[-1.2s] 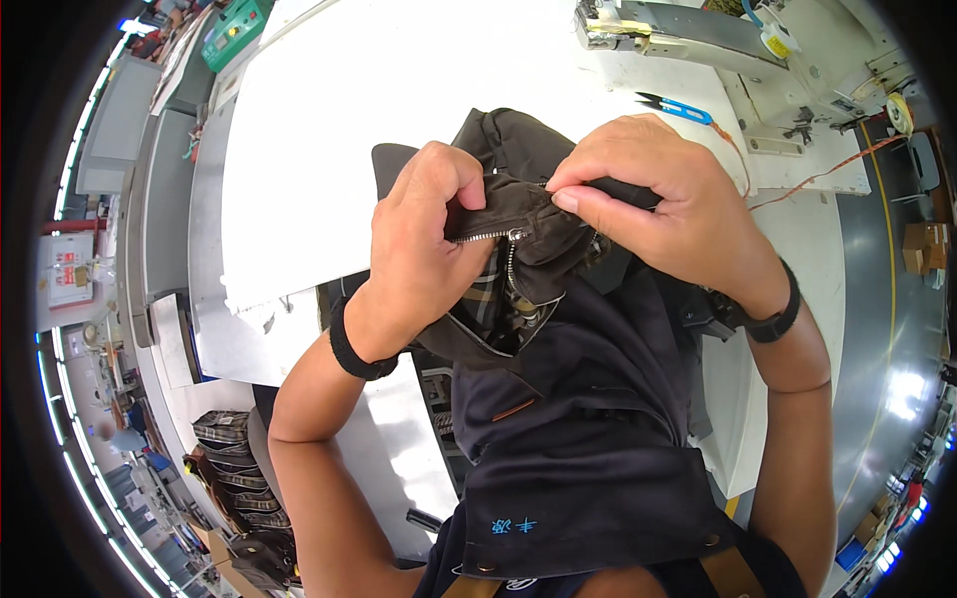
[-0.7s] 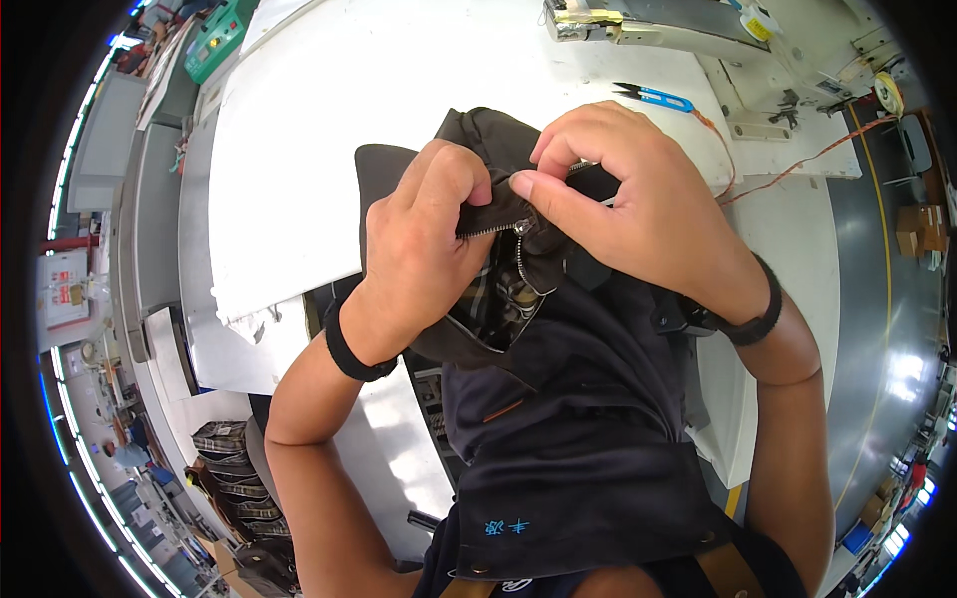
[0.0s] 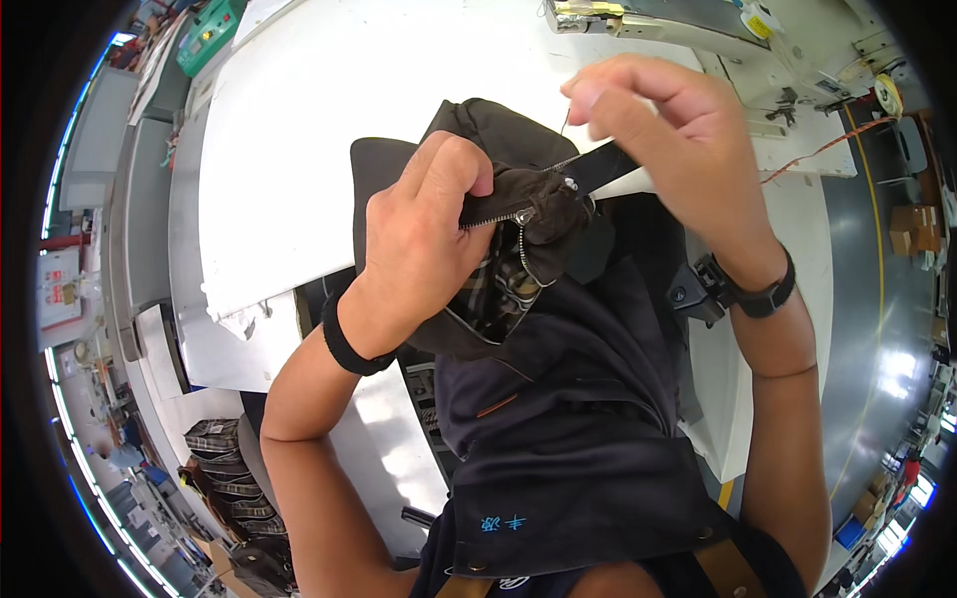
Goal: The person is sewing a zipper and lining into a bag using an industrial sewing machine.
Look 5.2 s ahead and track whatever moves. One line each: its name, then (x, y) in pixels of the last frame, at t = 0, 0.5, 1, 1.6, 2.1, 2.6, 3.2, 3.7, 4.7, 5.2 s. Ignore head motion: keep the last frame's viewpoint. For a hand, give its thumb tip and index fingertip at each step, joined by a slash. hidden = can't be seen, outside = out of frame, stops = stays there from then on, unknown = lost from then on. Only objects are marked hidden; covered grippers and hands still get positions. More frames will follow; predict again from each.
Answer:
dark brown zippered bag with plaid lining: (481, 232) (490, 234) (484, 234) (483, 233) (489, 238) (471, 265) (492, 297) (463, 353) (294, 162) (367, 166)
left hand: (479, 203)/(477, 183) (468, 205)/(474, 184) (485, 211)/(484, 183) (481, 205)/(483, 176) (488, 192)/(514, 160) (477, 146)/(485, 115) (387, 345)/(382, 297) (291, 300)/(311, 273) (290, 286)/(287, 255) (292, 180)/(264, 167)
right hand: (593, 110)/(590, 120) (579, 184)/(564, 166) (591, 197)/(592, 190) (579, 162)/(592, 173) (565, 139)/(574, 148) (502, 198)/(502, 127) (522, 171)/(526, 144) (576, 166)/(618, 171) (446, 132)/(413, 77) (517, 192)/(509, 155)

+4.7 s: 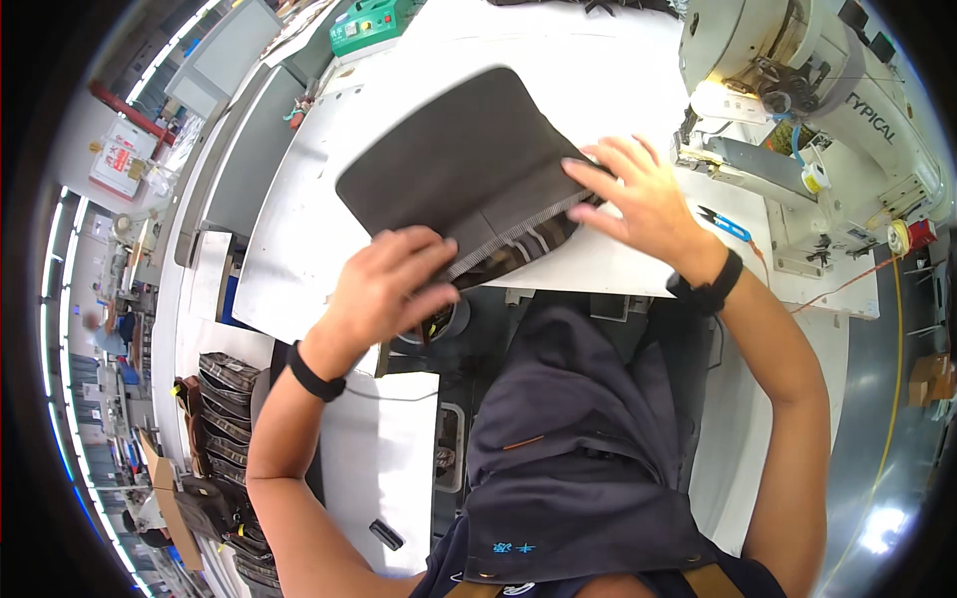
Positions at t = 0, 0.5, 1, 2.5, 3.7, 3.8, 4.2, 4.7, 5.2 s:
dark brown zippered bag with plaid lining: (471, 182) (500, 212) (488, 162) (471, 202) (495, 198) (495, 196) (511, 207) (472, 275) hidden
left hand: (423, 272)/(440, 247) (442, 194)/(414, 171) (380, 138)/(375, 130) (371, 191)/(387, 209) (450, 201)/(462, 214) (452, 202)/(464, 215) (463, 190)/(476, 203) (437, 309)/(437, 280) outside
right hand: (582, 211)/(575, 163) (610, 274)/(610, 244) (587, 151)/(569, 159) (458, 308)/(421, 273) (460, 309)/(448, 292) (507, 299)/(489, 285) (577, 195)/(575, 180) (555, 333)/(548, 280) (723, 440)/(735, 423)

